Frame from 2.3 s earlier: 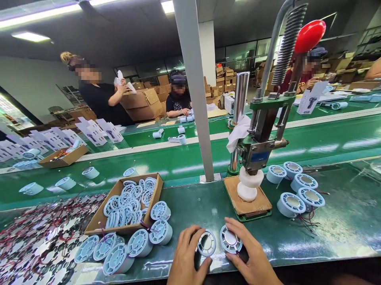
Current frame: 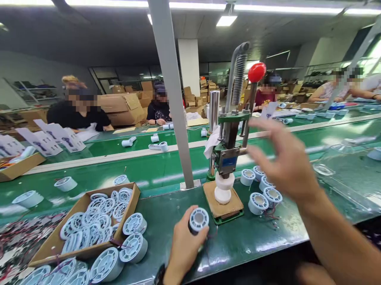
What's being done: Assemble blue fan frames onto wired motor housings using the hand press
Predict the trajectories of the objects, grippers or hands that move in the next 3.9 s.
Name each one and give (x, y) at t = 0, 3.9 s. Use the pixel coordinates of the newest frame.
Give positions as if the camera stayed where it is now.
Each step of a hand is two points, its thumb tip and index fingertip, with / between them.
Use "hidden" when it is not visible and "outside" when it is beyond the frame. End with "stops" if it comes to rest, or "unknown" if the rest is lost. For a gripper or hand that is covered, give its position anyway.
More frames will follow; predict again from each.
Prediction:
left hand: (205, 228)/(200, 210) (186, 234)/(192, 226)
right hand: (248, 149)/(244, 124) (218, 236)/(214, 221)

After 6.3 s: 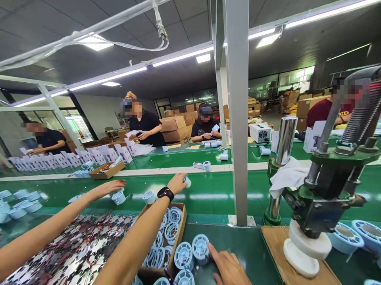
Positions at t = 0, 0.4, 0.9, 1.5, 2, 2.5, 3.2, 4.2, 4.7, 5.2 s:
press lever with red knob: outside outside outside outside outside outside outside (364, 80) hidden (377, 91)
blue wired motor housing: (187, 182) outside outside outside outside outside outside (316, 246) (315, 256) (316, 267)
blue fan frame ring: hidden hidden hidden (171, 221) outside outside outside (315, 241) (314, 250) (315, 257)
left hand: (192, 182)/(190, 177) outside/(241, 284) (174, 238)/(172, 232) (173, 228)/(170, 230) outside outside/(263, 276) outside/(256, 281) (316, 253)/(286, 211) (318, 258)/(286, 214) (210, 199)/(209, 189)
right hand: (224, 274)/(206, 247) (255, 257)/(257, 235) outside outside outside/(277, 283) outside/(280, 283) outside/(317, 241) outside/(342, 68) unknown

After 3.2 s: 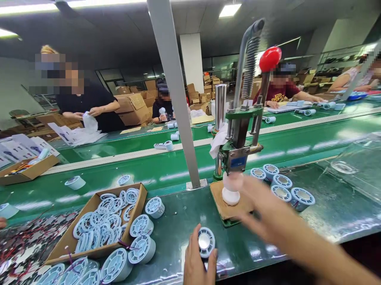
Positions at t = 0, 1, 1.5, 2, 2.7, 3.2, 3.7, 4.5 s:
press lever with red knob: (270, 59) (259, 61) outside (261, 69) (261, 69) (261, 69) hidden hidden
blue wired motor housing: (205, 244) (232, 190) (231, 196) (230, 202) (240, 194) hidden hidden hidden
blue fan frame ring: (205, 241) (232, 186) (231, 193) (230, 196) (240, 191) hidden hidden hidden
blue wired motor housing: (126, 181) (126, 181) (126, 181) (126, 181) (183, 204) (159, 238) (149, 252) (170, 257)
left hand: (208, 248)/(199, 227) (236, 194)/(221, 172) (237, 197)/(221, 174) (160, 177)/(160, 169) (176, 208)/(187, 197) (175, 238)/(177, 237) (181, 267)/(179, 247) (181, 264)/(167, 234)
right hand: (237, 214)/(224, 184) (265, 36)/(245, 46) (362, 219)/(355, 202) (239, 185)/(252, 163) (233, 194)/(242, 182) unknown

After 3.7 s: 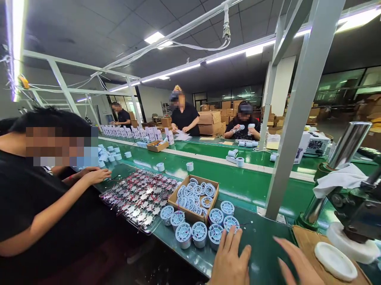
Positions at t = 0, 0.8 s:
blue wired motor housing: (231, 226) (248, 244)
left hand: (249, 263)/(249, 245) (247, 261)/(239, 226)
right hand: (269, 243)/(262, 228) (236, 216)/(227, 210)

